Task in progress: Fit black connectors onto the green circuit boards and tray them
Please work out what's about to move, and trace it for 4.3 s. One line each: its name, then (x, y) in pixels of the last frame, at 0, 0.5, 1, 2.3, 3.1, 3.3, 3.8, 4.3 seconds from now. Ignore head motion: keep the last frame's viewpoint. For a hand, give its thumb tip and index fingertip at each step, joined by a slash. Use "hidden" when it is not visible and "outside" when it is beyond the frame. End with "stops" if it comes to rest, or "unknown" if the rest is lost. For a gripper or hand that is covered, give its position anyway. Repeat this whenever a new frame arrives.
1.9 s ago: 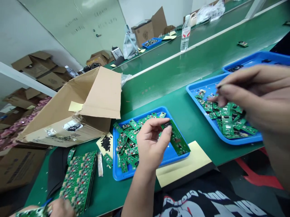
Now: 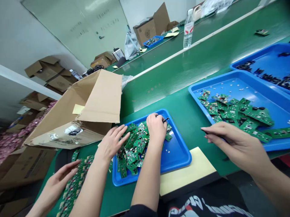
green circuit board: (163, 119) (186, 137) (188, 140) (195, 148) (205, 155) (207, 156) (206, 157) (200, 159)
small black connector: (205, 131) (201, 130) hidden (212, 132) (203, 134) (203, 134) (202, 135) (207, 138)
left hand: (119, 138)/(132, 137) (191, 132)/(188, 124) (197, 134)/(198, 137) (208, 146)/(195, 130) (202, 141)/(204, 129) (203, 140)/(206, 132) (201, 138)/(204, 134) (201, 143)/(208, 142)
right hand: (209, 134)/(200, 132) (202, 134)/(195, 129) (201, 137)/(188, 134) (217, 132)/(211, 132) (213, 139)/(204, 142) (213, 137)/(205, 142) (211, 139)/(204, 144) (217, 138)/(206, 145)

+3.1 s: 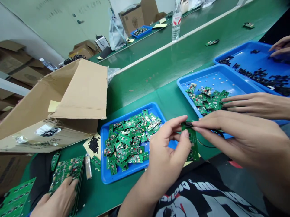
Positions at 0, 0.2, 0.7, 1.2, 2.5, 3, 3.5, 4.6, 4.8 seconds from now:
green circuit board: (191, 143) (193, 145) (191, 146) (186, 148) (170, 121) (164, 119) (163, 119) (181, 108) (185, 112)
small black connector: (189, 124) (189, 124) (188, 125) (192, 127) (185, 127) (180, 126) (179, 129) (178, 124) (179, 126)
left hand: (188, 131)/(190, 118) (189, 130)/(192, 121) (187, 128)/(190, 124) (187, 132)/(194, 131) (187, 137)/(150, 102) (186, 133)/(179, 122) (181, 135)/(180, 128) (195, 134)/(174, 119) (198, 136)/(180, 120)
right hand: (198, 128)/(190, 131) (198, 125)/(191, 131) (196, 128)/(190, 133) (201, 126)/(192, 134) (190, 124)/(186, 128) (190, 126)/(180, 124) (197, 127)/(185, 132) (183, 123)/(181, 128) (185, 122)/(185, 124)

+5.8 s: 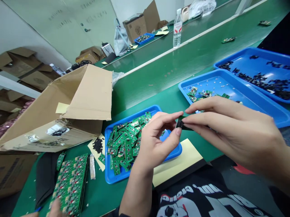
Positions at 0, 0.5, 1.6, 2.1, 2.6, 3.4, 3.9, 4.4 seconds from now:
green circuit board: (180, 122) (184, 137) (182, 140) (180, 139) (164, 133) (159, 127) (159, 124) (163, 123)
small black connector: (180, 124) (179, 123) (178, 116) (181, 116) (185, 126) (184, 132) (183, 128) (182, 136)
left hand: (186, 133)/(190, 115) (184, 128)/(179, 108) (207, 143)/(177, 115) (203, 143)/(182, 119) (164, 135)/(172, 121) (183, 125)/(174, 110) (180, 123)/(169, 108) (185, 128)/(181, 111)
right hand: (194, 120)/(187, 128) (190, 123)/(181, 123) (184, 116)/(182, 121) (191, 114)/(183, 114) (195, 124)/(177, 127) (192, 131)/(175, 129) (197, 129)/(183, 131) (198, 135)/(184, 140)

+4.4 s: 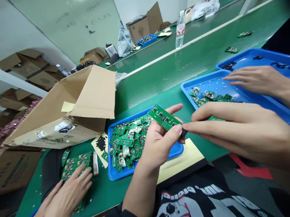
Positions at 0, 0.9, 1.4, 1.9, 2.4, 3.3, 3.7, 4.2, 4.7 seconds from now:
green circuit board: (165, 120) (168, 115) (171, 114) (181, 120) (183, 112) (184, 118) (191, 127) (191, 124) (185, 127)
small black connector: (184, 132) (182, 125) (183, 125) (188, 136) (185, 128) (186, 122) (186, 119) (184, 110) (183, 111)
left hand: (187, 124)/(183, 108) (196, 136)/(157, 96) (191, 131)/(174, 103) (197, 145)/(195, 112) (208, 147)/(177, 121) (195, 137)/(191, 115) (198, 132)/(195, 125) (188, 117)/(192, 111) (184, 110)/(189, 109)
right hand: (199, 130)/(186, 137) (188, 122)/(184, 125) (195, 121)/(186, 122) (202, 126)/(187, 137) (192, 123)/(184, 129) (195, 124)/(178, 121) (195, 116)/(182, 117) (192, 111)/(186, 113) (192, 111)/(185, 109)

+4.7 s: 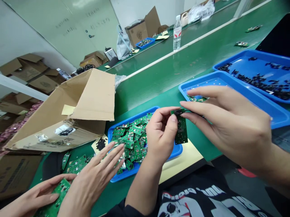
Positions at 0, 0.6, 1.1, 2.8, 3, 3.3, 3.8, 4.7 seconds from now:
green circuit board: (180, 128) (186, 131) (188, 135) hidden hidden hidden hidden hidden
green circuit board: hidden hidden hidden hidden hidden (147, 112) (181, 123) (184, 114)
small black connector: (179, 112) (179, 115) (178, 119) hidden hidden hidden hidden hidden
small black connector: hidden hidden hidden hidden hidden (203, 114) (195, 117) (200, 108)
left hand: (179, 111)/(184, 111) (189, 117)/(182, 114) (185, 121)/(183, 118) unknown
right hand: (187, 112)/(180, 110) (187, 113)/(179, 116) (186, 118)/(185, 125) unknown

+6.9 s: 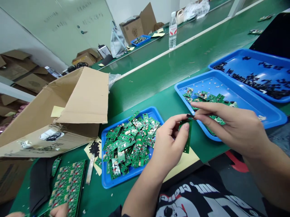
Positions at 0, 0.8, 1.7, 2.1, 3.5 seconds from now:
green circuit board: (186, 136) (193, 140) (196, 145) (195, 146) (190, 137)
small black connector: (189, 116) (191, 121) (190, 124) (188, 123) (185, 120)
left hand: (190, 125)/(192, 119) (191, 128)/(192, 119) (189, 127)/(194, 123) (188, 127)/(195, 125) (182, 123)/(186, 119)
right hand: (197, 116)/(188, 105) (202, 128)/(194, 130) (198, 132)/(192, 133) (191, 124)/(188, 122) (190, 121)/(196, 132)

